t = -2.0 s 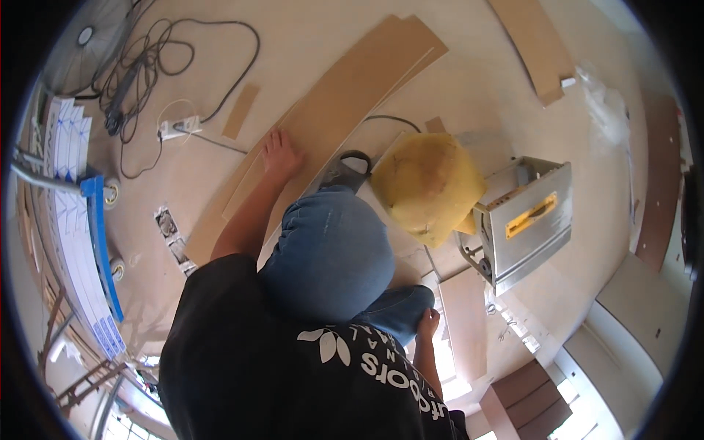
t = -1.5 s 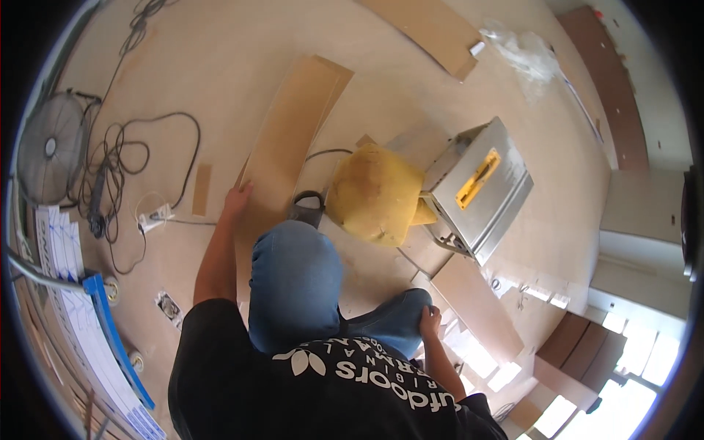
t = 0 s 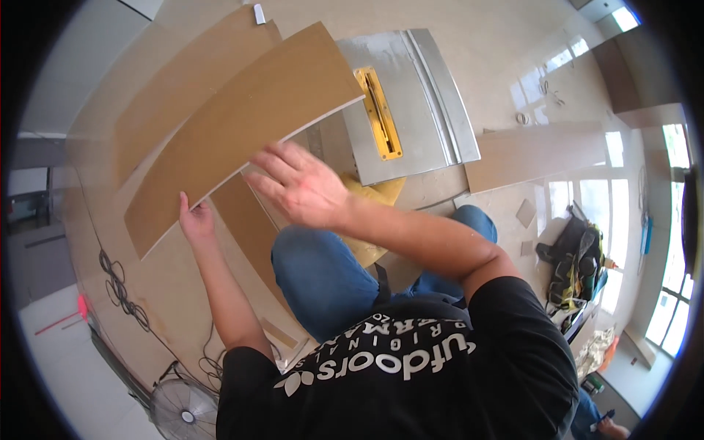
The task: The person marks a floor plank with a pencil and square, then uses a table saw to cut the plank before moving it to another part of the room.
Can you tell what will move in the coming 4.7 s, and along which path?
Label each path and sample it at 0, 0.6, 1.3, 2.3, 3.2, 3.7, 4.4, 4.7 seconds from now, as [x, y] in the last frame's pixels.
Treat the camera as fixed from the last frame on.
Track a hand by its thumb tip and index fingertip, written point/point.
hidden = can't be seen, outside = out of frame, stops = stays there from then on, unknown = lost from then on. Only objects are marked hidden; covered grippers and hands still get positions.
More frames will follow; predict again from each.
long tan floor plank with notched end: [231, 121] [251, 98] [249, 96] [252, 96] [248, 98] [250, 98] [248, 102] [249, 104]
left hand: [181, 193]/[184, 184] [211, 132]/[212, 130] [210, 133]/[210, 131] [208, 135]/[209, 133] [207, 137]/[208, 134] [208, 137]/[209, 135] [208, 141]/[209, 138] [209, 144]/[210, 140]
right hand: [274, 191]/[260, 167] [326, 88]/[324, 74] [332, 89]/[331, 72] [334, 89]/[330, 74] [335, 92]/[332, 75] [336, 93]/[333, 76] [337, 98]/[333, 80] [336, 100]/[333, 82]

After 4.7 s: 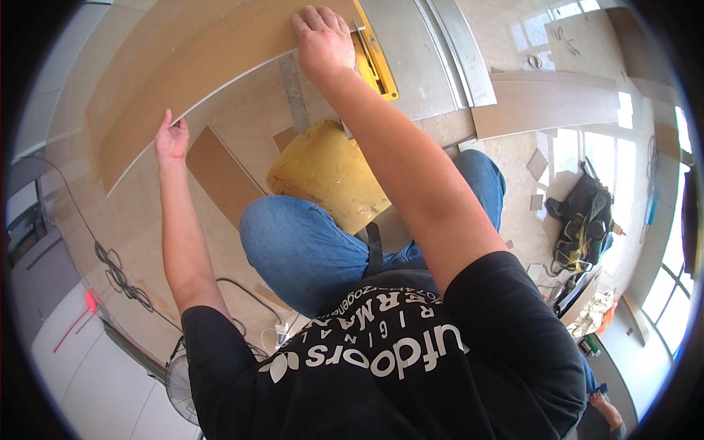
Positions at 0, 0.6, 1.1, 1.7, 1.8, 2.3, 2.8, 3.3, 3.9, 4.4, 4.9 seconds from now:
long tan floor plank with notched end: [200, 59] [204, 67] [208, 73] [211, 79] [212, 79] [214, 84] [215, 90] [214, 94] [217, 102] [219, 104] [222, 110]
left hand: [167, 113]/[168, 109] [167, 119]/[169, 115] [169, 125]/[171, 121] [171, 133]/[173, 128] [171, 134]/[174, 128] [173, 141]/[176, 136] [175, 148]/[178, 141] [177, 154]/[181, 148] [179, 163]/[183, 157] [180, 168]/[184, 159] [182, 171]/[186, 162]
right hand: [304, 35]/[298, 15] [308, 41]/[298, 21] [308, 48]/[302, 27] [311, 58]/[305, 35] [312, 59]/[306, 37] [316, 67]/[310, 44] [322, 75]/[313, 52] [325, 84]/[317, 60] [327, 95]/[320, 70] [333, 102]/[321, 75] [334, 106]/[325, 80]

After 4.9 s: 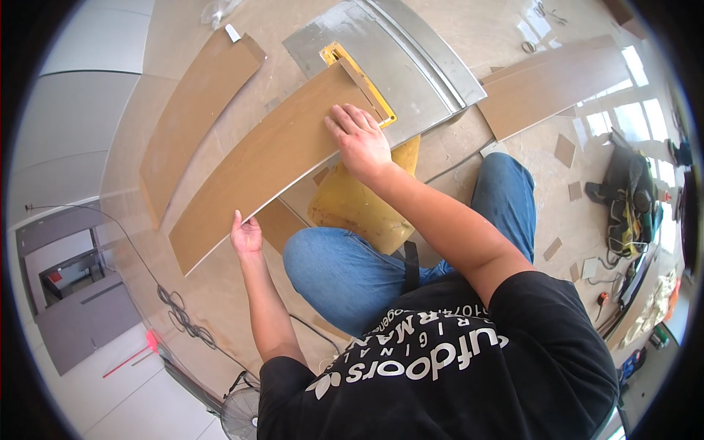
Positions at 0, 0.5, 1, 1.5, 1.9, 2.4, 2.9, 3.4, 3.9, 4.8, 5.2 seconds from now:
long tan floor plank with notched end: [260, 157] [259, 161] [266, 176] [232, 318] [274, 331] [261, 313] [248, 279] stops
long tan floor plank: [279, 227] [279, 227] [279, 227] [279, 227] [279, 227] [279, 227] [279, 227] [282, 276] [199, 291] [350, 124] [353, 20]
left hand: [234, 213]/[237, 205] [235, 215]/[237, 207] [246, 228]/[248, 219] [251, 308]/[250, 308] [286, 316]/[286, 318] [261, 291]/[262, 291] [280, 276]/[287, 277] [319, 282]/[327, 281] [205, 308]/[218, 302] [132, 155]/[129, 131] [176, 244]/[183, 228]
right hand: [345, 138]/[333, 118] [347, 141]/[332, 121] [357, 157]/[341, 136] [339, 198]/[324, 189] [338, 186]/[328, 178] [333, 192]/[327, 183] [350, 187]/[341, 181] [365, 183]/[353, 175] [405, 142]/[411, 132] [402, 153]/[379, 134] [512, 27]/[496, 16]

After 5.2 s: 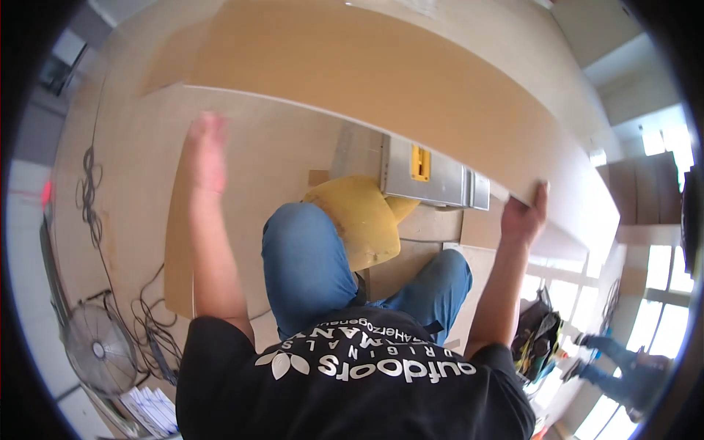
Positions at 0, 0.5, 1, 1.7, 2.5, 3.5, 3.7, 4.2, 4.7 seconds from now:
long tan floor plank: [451, 99] [445, 86] [444, 92] [438, 96] [448, 103] [443, 112] [442, 115] [442, 122] [442, 130]
left hand: [204, 114]/[211, 108] [354, 61]/[351, 60] [371, 88]/[367, 88] unknown
right hand: [543, 188]/[539, 176] [523, 128]/[521, 125] [488, 124]/[486, 128] [489, 131]/[488, 135] [490, 134]/[487, 140] [491, 145]/[487, 149] [490, 148]/[487, 153] [491, 156]/[487, 160] [490, 163]/[486, 166]

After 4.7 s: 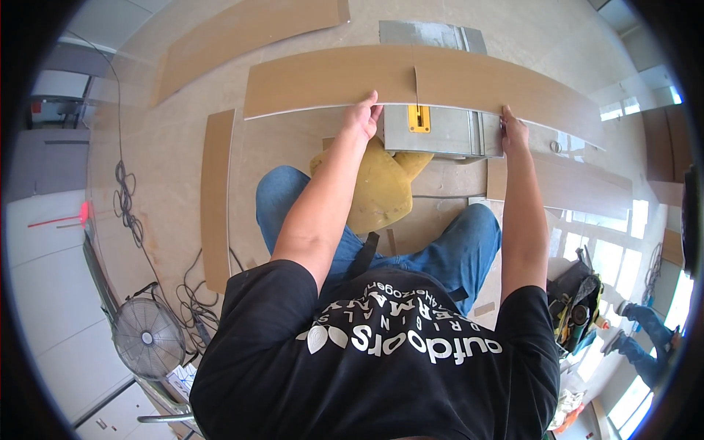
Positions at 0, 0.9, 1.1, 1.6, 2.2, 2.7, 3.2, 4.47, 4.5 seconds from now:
long tan floor plank: [440, 76] [442, 90] [443, 93] [443, 97] [441, 102] [530, 137] [578, 190] [528, 183] [528, 183]
short tan floor plank piece: hidden hidden hidden hidden hidden [335, 99] [216, 55] [181, 218] [193, 200]
left hand: [376, 91]/[371, 91] [376, 105]/[373, 103] [376, 107]/[373, 106] [377, 111]/[374, 110] [376, 116]/[373, 114] [365, 113]/[366, 114] [210, 96]/[216, 92] [229, 211]/[227, 210] [234, 207]/[229, 205]
right hand: [505, 106]/[503, 110] [508, 120]/[505, 126] [509, 122]/[506, 128] [510, 126]/[506, 131] [510, 131]/[508, 137] [519, 150]/[517, 150] [568, 202]/[569, 199] [485, 43]/[487, 43] [489, 53]/[491, 53]

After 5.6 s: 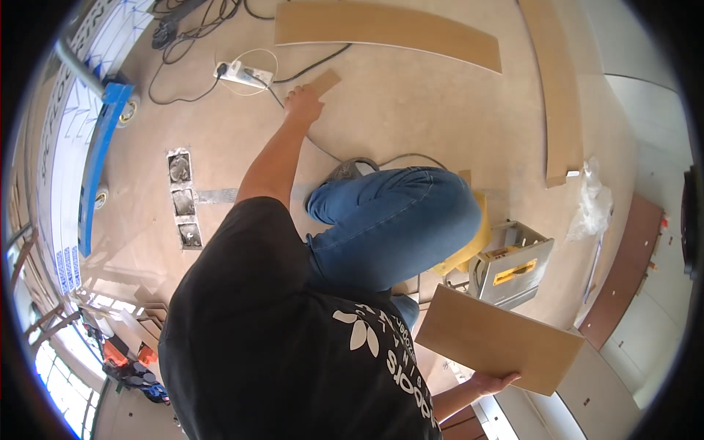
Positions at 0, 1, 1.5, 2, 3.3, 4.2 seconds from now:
long tan floor plank with notched end: [396, 26] [389, 21] [414, 20] [558, 87] hidden hidden
short tan floor plank piece: [497, 341] [526, 260] [513, 292] [568, 270] hidden hidden
small tan rectangular offcut: [320, 86] [365, 14] [389, 17] [502, 44] hidden hidden
left hand: [321, 103]/[307, 92] [372, 22]/[364, 1] [400, 12]/[395, 6] [520, 20]/[512, 25] unknown
right hand: [520, 374]/[523, 357] [562, 289]/[556, 275] [532, 331]/[532, 320] [589, 309]/[585, 288] unknown

